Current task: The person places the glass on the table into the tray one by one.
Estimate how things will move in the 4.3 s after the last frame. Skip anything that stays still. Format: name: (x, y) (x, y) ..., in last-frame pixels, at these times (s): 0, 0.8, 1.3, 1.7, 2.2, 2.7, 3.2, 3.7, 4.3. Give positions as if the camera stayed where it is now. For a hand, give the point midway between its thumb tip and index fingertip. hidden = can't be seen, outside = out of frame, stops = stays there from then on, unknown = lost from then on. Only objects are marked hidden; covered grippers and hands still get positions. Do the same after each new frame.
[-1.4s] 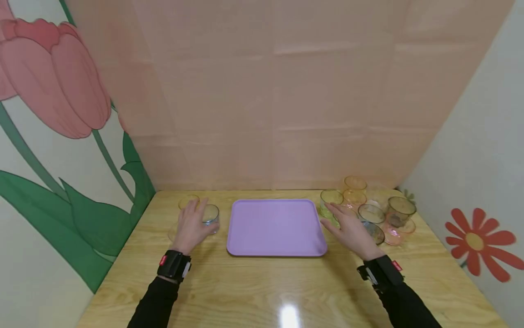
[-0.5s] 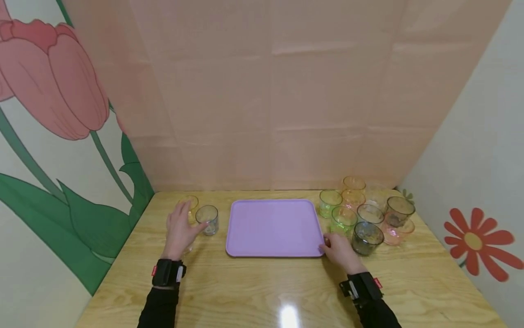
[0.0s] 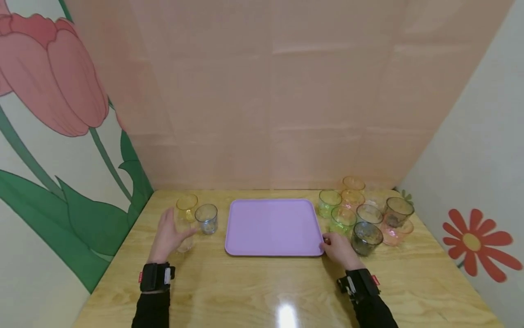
clear glass: (183, 240) (182, 237) (178, 229) (176, 224) (178, 220) (186, 215) (201, 214) (219, 215) (238, 223)
left hand: (201, 218) (194, 232) (192, 227) (193, 219) (197, 216) (203, 212) (220, 211) (237, 213) (254, 219)

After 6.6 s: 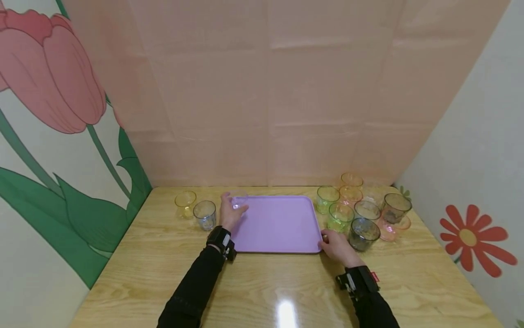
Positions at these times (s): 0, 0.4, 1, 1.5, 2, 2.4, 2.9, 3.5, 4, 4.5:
left hand: (252, 200) (251, 197) (251, 195) (250, 194) (248, 194) (246, 195) (248, 196) (246, 198) (242, 200) (229, 197)

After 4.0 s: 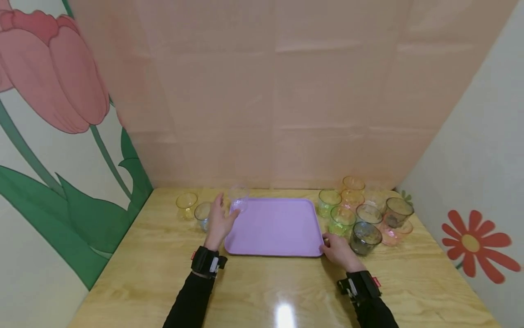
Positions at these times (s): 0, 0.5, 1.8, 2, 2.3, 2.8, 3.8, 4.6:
pale blue glass: (204, 216) (204, 216) (204, 216) (207, 217) (207, 217) (207, 216) (217, 213) (236, 215)
left hand: (243, 202) (231, 199) (220, 209) (219, 211) (220, 212) (220, 211) (236, 207) (253, 211)

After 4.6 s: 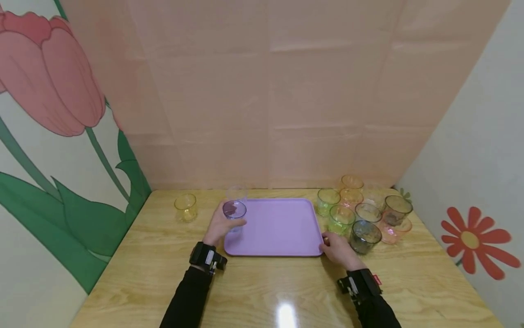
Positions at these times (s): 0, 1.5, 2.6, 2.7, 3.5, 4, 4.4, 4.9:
left hand: (252, 211) (252, 214) (251, 215) (250, 214) (231, 201) (214, 201) (199, 200) (198, 203)

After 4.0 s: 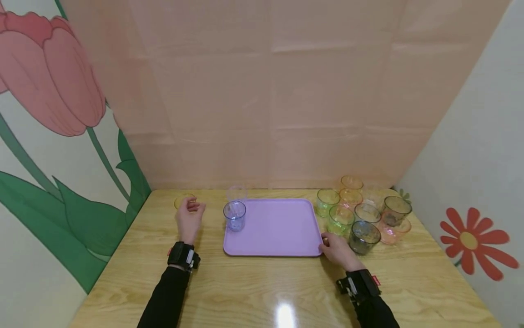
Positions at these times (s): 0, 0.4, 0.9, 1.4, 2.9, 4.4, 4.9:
yellow glass: (184, 203) (184, 203) (186, 206) (186, 205) (186, 210) (202, 216) (213, 220)
left hand: (214, 201) (199, 200) (199, 203) (200, 203) (200, 204) (222, 210) (233, 217)

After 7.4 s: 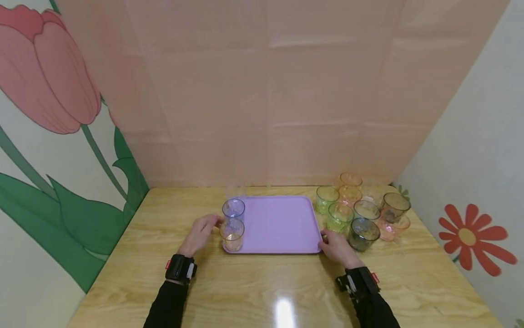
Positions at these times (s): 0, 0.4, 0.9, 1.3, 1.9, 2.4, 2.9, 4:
left hand: (235, 219) (233, 219) (235, 225) (235, 229) (235, 233) stops
right hand: (334, 240) (334, 240) (333, 239) (333, 239) (337, 229) (368, 213) (381, 220) (377, 220)

